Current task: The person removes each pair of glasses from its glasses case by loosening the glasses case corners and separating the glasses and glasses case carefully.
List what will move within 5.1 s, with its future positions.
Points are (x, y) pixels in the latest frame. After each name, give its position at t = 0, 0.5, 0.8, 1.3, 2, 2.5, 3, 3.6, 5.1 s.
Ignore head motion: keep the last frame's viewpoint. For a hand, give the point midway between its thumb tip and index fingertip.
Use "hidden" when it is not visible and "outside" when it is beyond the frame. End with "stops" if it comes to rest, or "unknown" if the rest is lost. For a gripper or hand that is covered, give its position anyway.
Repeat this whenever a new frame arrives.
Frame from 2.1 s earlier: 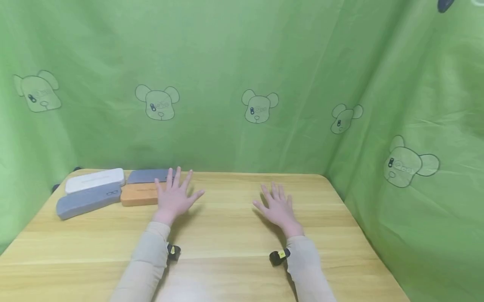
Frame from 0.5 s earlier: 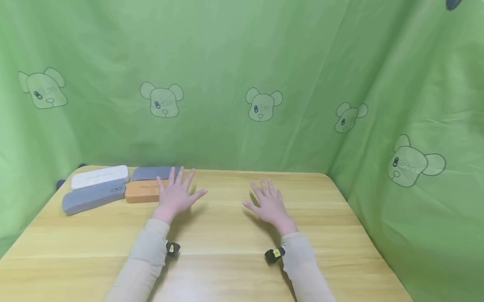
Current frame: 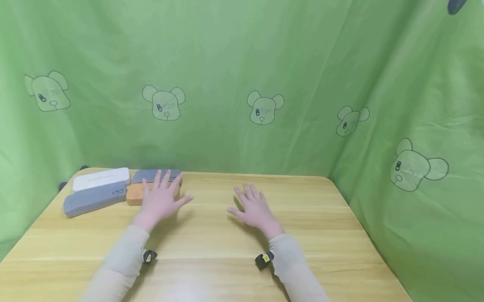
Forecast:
orange glasses case: (141, 194) (141, 194) (141, 194) (141, 194) (152, 193) (152, 194) (153, 195) (159, 194) (195, 190)
left hand: (200, 183) (179, 185) (168, 185) (156, 188) (152, 190) (152, 194) (156, 195) (161, 191) (194, 186)
right hand: (243, 196) (222, 195) (210, 192) (194, 189) (187, 193) (186, 192) (188, 192) (194, 189) (225, 185)

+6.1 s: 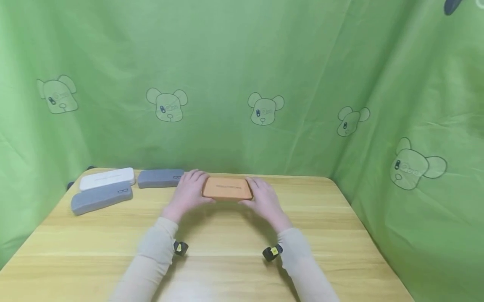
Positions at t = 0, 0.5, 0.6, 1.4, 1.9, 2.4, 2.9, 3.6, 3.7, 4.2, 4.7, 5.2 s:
orange glasses case: (227, 189) (244, 191) (247, 192) (273, 201) (289, 205) (301, 209) (309, 218) (314, 223) stops
left hand: (225, 187) (240, 190) (244, 191) (268, 199) (282, 203) (294, 208) (302, 215) (308, 222) stops
right hand: (254, 188) (270, 191) (274, 192) (299, 201) (314, 205) (325, 208) (331, 216) (335, 223) (335, 223) (337, 223) (337, 222) (330, 221)

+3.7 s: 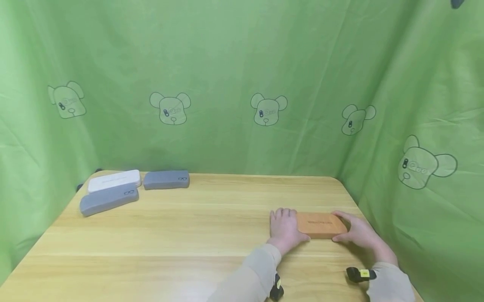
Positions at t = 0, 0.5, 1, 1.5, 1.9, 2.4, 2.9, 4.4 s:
right hand: (342, 224) (343, 224) (343, 223) (336, 222) (338, 221) (340, 218) (341, 212) (348, 199)

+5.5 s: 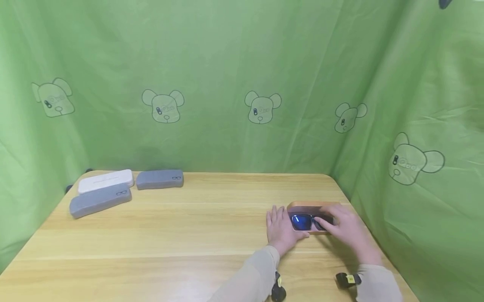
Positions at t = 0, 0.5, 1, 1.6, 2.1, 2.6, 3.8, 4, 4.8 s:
black sunglasses with blue lenses: (312, 222) (312, 222) (312, 222) (315, 221) (316, 221) (321, 227) (323, 243) (322, 243) (323, 247)
right hand: (330, 214) (324, 217) (325, 219) (328, 218) (330, 218) (334, 222) (335, 240) stops

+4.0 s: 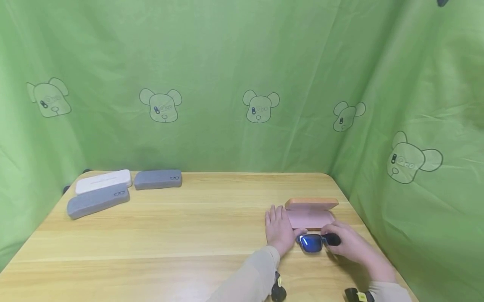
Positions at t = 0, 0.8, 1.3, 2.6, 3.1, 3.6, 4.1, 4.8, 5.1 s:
right hand: (334, 239) (335, 241) (334, 234) (326, 198) (324, 194) (323, 195) (323, 197) (323, 204) (323, 206)

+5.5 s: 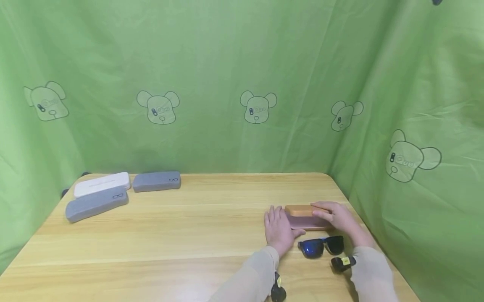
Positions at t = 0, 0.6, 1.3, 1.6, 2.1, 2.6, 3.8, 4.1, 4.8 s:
right hand: (323, 207) (324, 209) (324, 213) (324, 213) (323, 214) (323, 215) (322, 206) (320, 203) (300, 203)

